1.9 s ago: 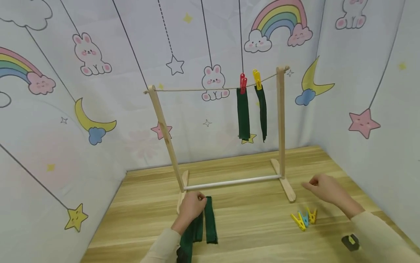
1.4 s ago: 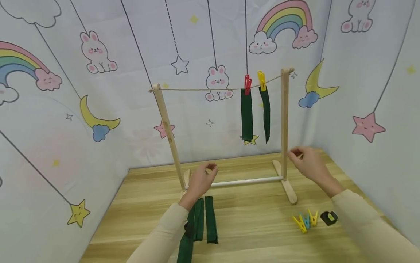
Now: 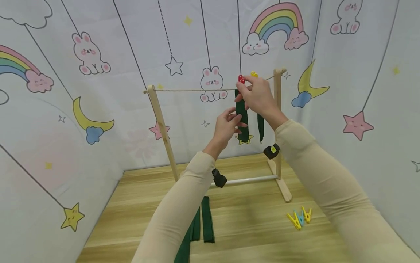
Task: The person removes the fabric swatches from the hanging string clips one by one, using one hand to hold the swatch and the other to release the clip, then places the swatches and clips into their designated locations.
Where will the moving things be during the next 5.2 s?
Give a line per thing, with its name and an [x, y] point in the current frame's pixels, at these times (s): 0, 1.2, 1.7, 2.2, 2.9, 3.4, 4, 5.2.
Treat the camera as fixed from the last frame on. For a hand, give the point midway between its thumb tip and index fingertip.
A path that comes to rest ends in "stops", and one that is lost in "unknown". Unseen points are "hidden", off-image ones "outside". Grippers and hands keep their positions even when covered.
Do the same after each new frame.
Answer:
red clothespin: [241, 82] [240, 77] [246, 70] [247, 78] [268, 104] [284, 127] [296, 153] [316, 202]
wide green fabric swatch: [242, 117] [243, 116] [242, 118] [236, 121] [222, 137] [215, 149] [217, 167] [220, 209]
left hand: [236, 112] [236, 113] [235, 116] [230, 119] [217, 134] [210, 146] [211, 163] [210, 195]
right hand: [234, 83] [231, 78] [238, 68] [239, 79] [262, 104] [277, 128] [289, 153] [307, 199]

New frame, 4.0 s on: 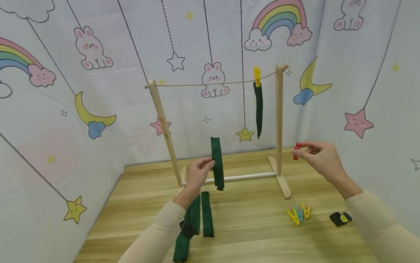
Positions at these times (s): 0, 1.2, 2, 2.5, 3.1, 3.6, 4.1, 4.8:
red clothespin: [297, 150] [316, 200] [317, 216] [317, 216] [317, 216] [318, 216] [316, 212] [317, 212]
wide green fabric swatch: [217, 164] [220, 205] [217, 217] stops
left hand: [211, 160] [210, 191] [211, 202] stops
right hand: [290, 150] [307, 196] [311, 211] [310, 211] [310, 212] [309, 210] [311, 206] [310, 198]

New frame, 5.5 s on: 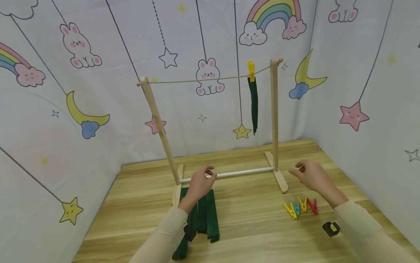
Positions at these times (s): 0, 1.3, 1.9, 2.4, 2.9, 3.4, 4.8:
yellow clothespin: [251, 71] [251, 71] [251, 71] [251, 72] [252, 71] [252, 68] [255, 58]
left hand: [212, 170] [240, 120] [245, 107] [250, 105] [253, 105] [257, 106] [247, 104]
right hand: [287, 167] [264, 91] [252, 71] [247, 68] [247, 67] [247, 67] [250, 54]

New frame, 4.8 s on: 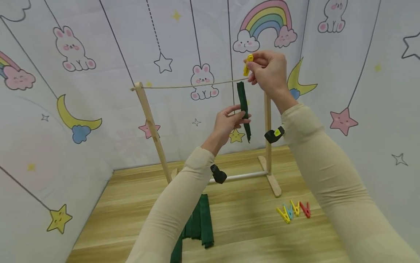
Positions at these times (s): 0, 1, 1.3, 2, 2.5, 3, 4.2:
yellow clothespin: [248, 65] [280, 89] [288, 111] [300, 151] [307, 179] [317, 201] [318, 215]
narrow green fabric swatch: [244, 112] [232, 130] [225, 137] [219, 156] [219, 172] [219, 189] [217, 215]
left hand: [240, 109] [230, 128] [222, 135] [215, 149] [214, 165] [214, 180] [212, 202]
right hand: [243, 61] [274, 88] [283, 110] [294, 149] [302, 176] [311, 199] [308, 209]

